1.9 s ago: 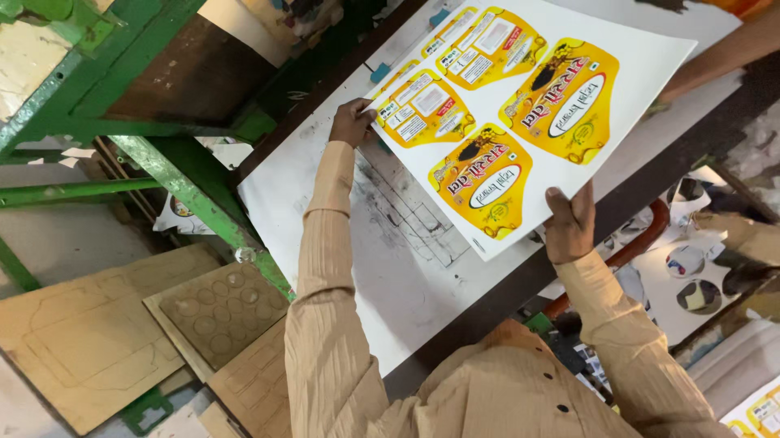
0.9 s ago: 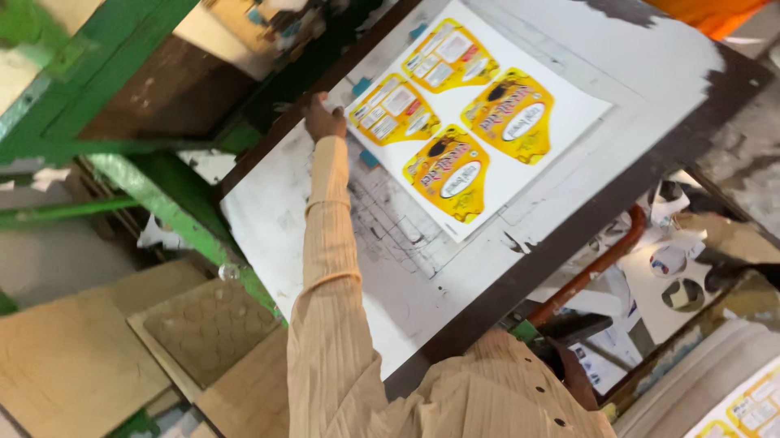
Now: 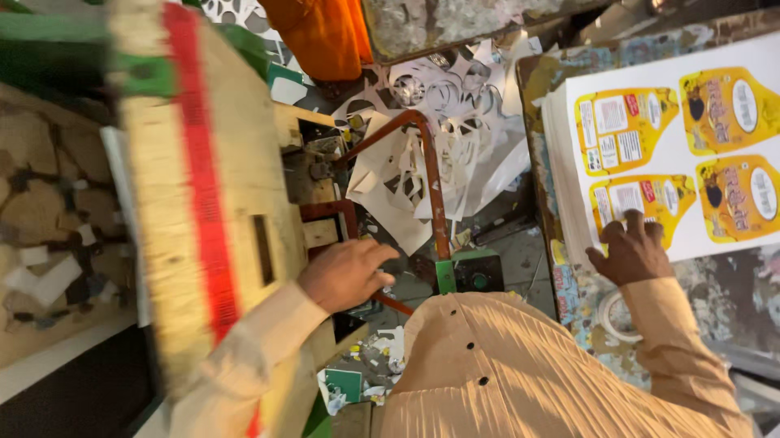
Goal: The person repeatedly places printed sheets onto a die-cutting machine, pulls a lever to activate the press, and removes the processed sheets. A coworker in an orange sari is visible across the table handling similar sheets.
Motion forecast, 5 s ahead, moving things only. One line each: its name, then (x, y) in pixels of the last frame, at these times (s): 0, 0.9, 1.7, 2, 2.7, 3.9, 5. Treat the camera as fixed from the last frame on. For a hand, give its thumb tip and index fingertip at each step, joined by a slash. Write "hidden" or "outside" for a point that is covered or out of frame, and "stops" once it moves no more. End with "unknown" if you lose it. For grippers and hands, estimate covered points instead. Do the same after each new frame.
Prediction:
white sheet with yellow labels: (682, 152) (646, 191) (389, 184) (265, 205) (215, 188) hidden hidden
white sheet with yellow labels: hidden hidden (446, 242) (446, 242) (446, 242) (446, 242) (585, 210)
left hand: (391, 281)/(395, 256) (554, 247)/(562, 245) (255, 259)/(253, 224) (198, 295)/(187, 270) (155, 274)/(151, 273) (375, 298)/(383, 269) (523, 245)/(540, 247)
right hand: (589, 251)/(604, 234) (560, 277)/(562, 262) (480, 207)/(482, 177) (347, 203)/(339, 164) (281, 200)/(263, 178) (557, 271)/(575, 256) (524, 283)/(527, 267)

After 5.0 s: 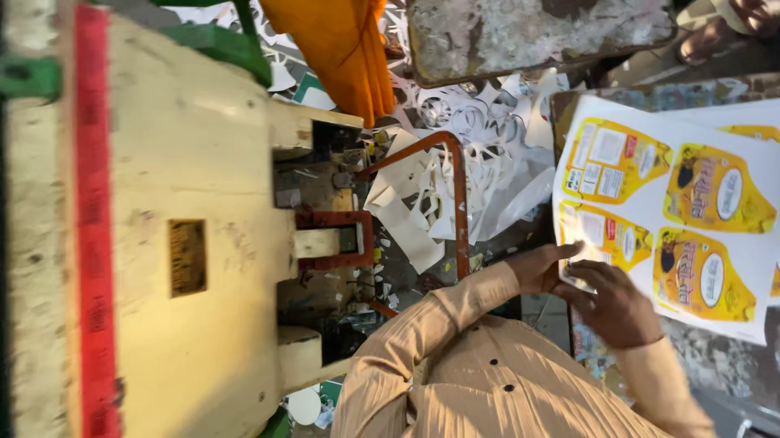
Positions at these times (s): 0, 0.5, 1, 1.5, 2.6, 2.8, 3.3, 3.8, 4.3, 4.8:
white sheet with yellow labels: (664, 213) (553, 209) (262, 244) (201, 221) (190, 228) stops
left hand: (570, 258)/(587, 262) (498, 179)/(504, 161) (226, 301)/(230, 271) (192, 276)/(187, 278) (412, 239)/(413, 216) (464, 236)/(464, 213) (537, 268)/(540, 257) (541, 252)/(544, 245) (590, 254)/(591, 247) (591, 243)/(584, 238)
right hand: (575, 293)/(580, 277) (528, 270)/(507, 269) (407, 225)/(394, 182) (261, 210)/(250, 186) (467, 286)/(456, 256) (506, 252)/(505, 233) (596, 252)/(602, 236) (601, 258)/(613, 245) (602, 271)/(604, 257) (587, 261)/(600, 244)

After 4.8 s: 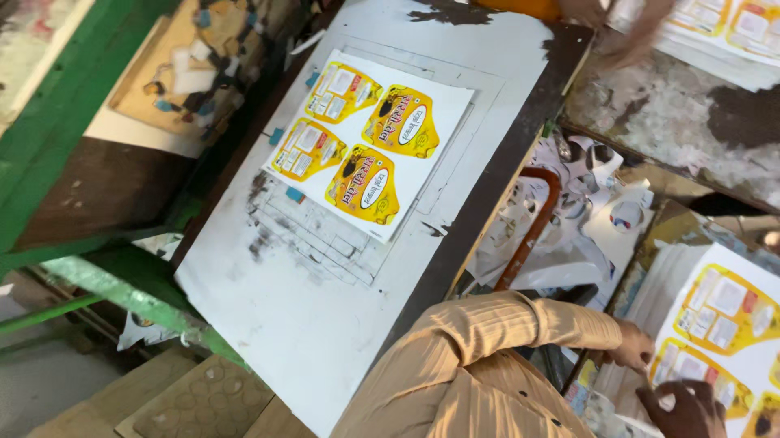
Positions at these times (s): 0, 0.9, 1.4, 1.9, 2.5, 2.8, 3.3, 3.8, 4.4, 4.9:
white sheet with yellow labels: (731, 347) outside (743, 342) (740, 343) outside (715, 281) (439, 122) (396, 131) (367, 134) (367, 134)
left hand: (649, 377)/(641, 368) (653, 386)/(656, 389) (582, 310)/(601, 298) (632, 275)/(639, 263) (697, 296)/(715, 271) (578, 245)/(585, 221) (321, 152)/(319, 145) (291, 153)/(287, 150) (407, 164)/(410, 143) (571, 323)/(589, 304)
right hand: (638, 390)/(660, 384) (714, 421)/(719, 421) outside outside outside (698, 331)/(737, 312) (481, 148)/(486, 123) (454, 168)/(451, 148) (523, 348)/(533, 318) (685, 420)/(719, 421)

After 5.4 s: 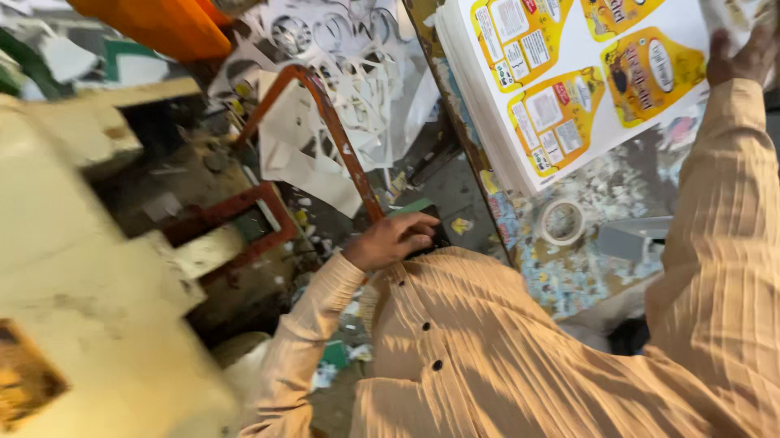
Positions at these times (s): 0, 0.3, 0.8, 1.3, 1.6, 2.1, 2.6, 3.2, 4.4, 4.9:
white sheet with yellow labels: (591, 67) (570, 76) (593, 61) (569, 62) (449, 79) (162, 214) (77, 247) (139, 209) hidden hidden
left hand: (428, 242)/(433, 223) (394, 234)/(400, 223) (455, 171)/(459, 163) (523, 169)/(531, 159) (343, 144)/(345, 121) (120, 338)/(110, 317) (102, 316)/(88, 314) (100, 327)/(92, 328) (94, 345)/(66, 322) (384, 213)/(386, 197)
right hand: (656, 92)/(681, 86) (652, 95)/(683, 94) (507, 178)/(525, 163) (554, 134)/(556, 119) (548, 144)/(554, 131) (324, 188)/(301, 168) (111, 245)/(53, 247) (220, 210)/(189, 198) (473, 177)/(494, 148) (499, 172)/(514, 162)

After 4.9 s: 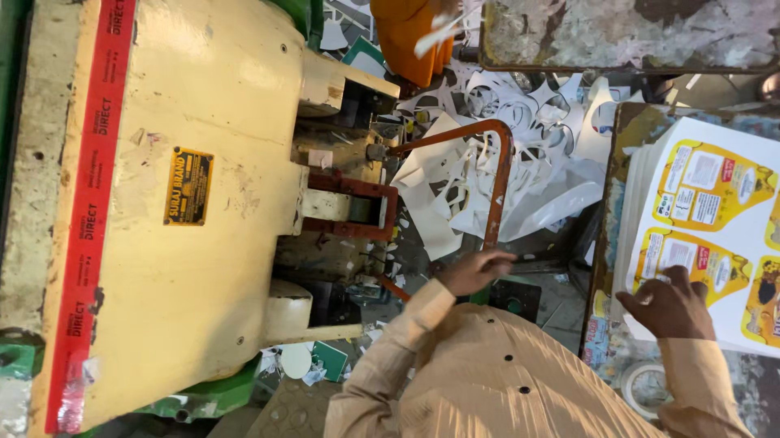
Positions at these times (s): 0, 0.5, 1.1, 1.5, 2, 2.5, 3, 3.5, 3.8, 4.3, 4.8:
white sheet with yellow labels: (725, 237) (700, 228) (685, 219) (554, 193) (333, 153) (297, 162) (270, 170) stops
white sheet with yellow labels: hidden hidden hidden hidden (705, 243) (705, 243) (705, 243) (705, 243) (705, 243) (705, 243) (752, 268)
left hand: (506, 273)/(513, 261) (591, 300)/(598, 297) (606, 228)/(625, 221) (393, 271)/(407, 244) (248, 217)/(246, 213) (221, 227)/(219, 229) (238, 215)/(219, 206) (329, 222)/(326, 191) (413, 312)/(423, 281) (516, 298)/(524, 288) (564, 300)/(571, 297)
right hand: (622, 303)/(641, 303) (655, 303)/(660, 299) (618, 280)/(621, 258) (647, 272)/(657, 228) (383, 185)/(366, 161) (340, 202)/(327, 171) (492, 309)/(490, 274) (563, 289)/(569, 273) (600, 299)/(634, 287) (627, 306)/(640, 306) (676, 301)/(682, 306)

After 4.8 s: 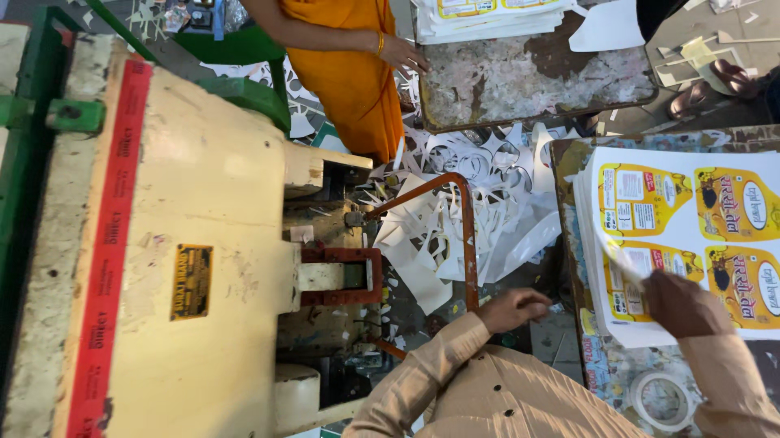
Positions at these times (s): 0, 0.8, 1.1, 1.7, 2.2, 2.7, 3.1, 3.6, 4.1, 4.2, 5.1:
white sheet with yellow labels: (695, 237) (529, 226) (331, 250) (233, 236) (230, 256) stops
white sheet with yellow labels: hidden hidden (519, 231) (519, 231) (519, 231) (519, 231) (519, 231) (519, 231) (695, 262) (654, 272) (367, 234)
left hand: (545, 307)/(552, 303) (454, 222)/(464, 201) (267, 318)/(277, 284) (211, 299)/(212, 301) (191, 312)/(179, 316) (306, 259)/(306, 244) (416, 327)/(422, 300) (482, 337)/(488, 323) (539, 320)/(558, 324) (560, 308)/(573, 307) (258, 299)/(265, 271)
right hand: (644, 284)/(651, 287) (506, 309)/(489, 301) (445, 266)/(433, 231) (282, 223)/(270, 198) (440, 298)/(426, 284) (477, 328)/(468, 299) (583, 319)/(613, 298) (605, 331)/(615, 331) (615, 332)/(620, 329) (557, 350)/(561, 336) (469, 265)/(458, 233)

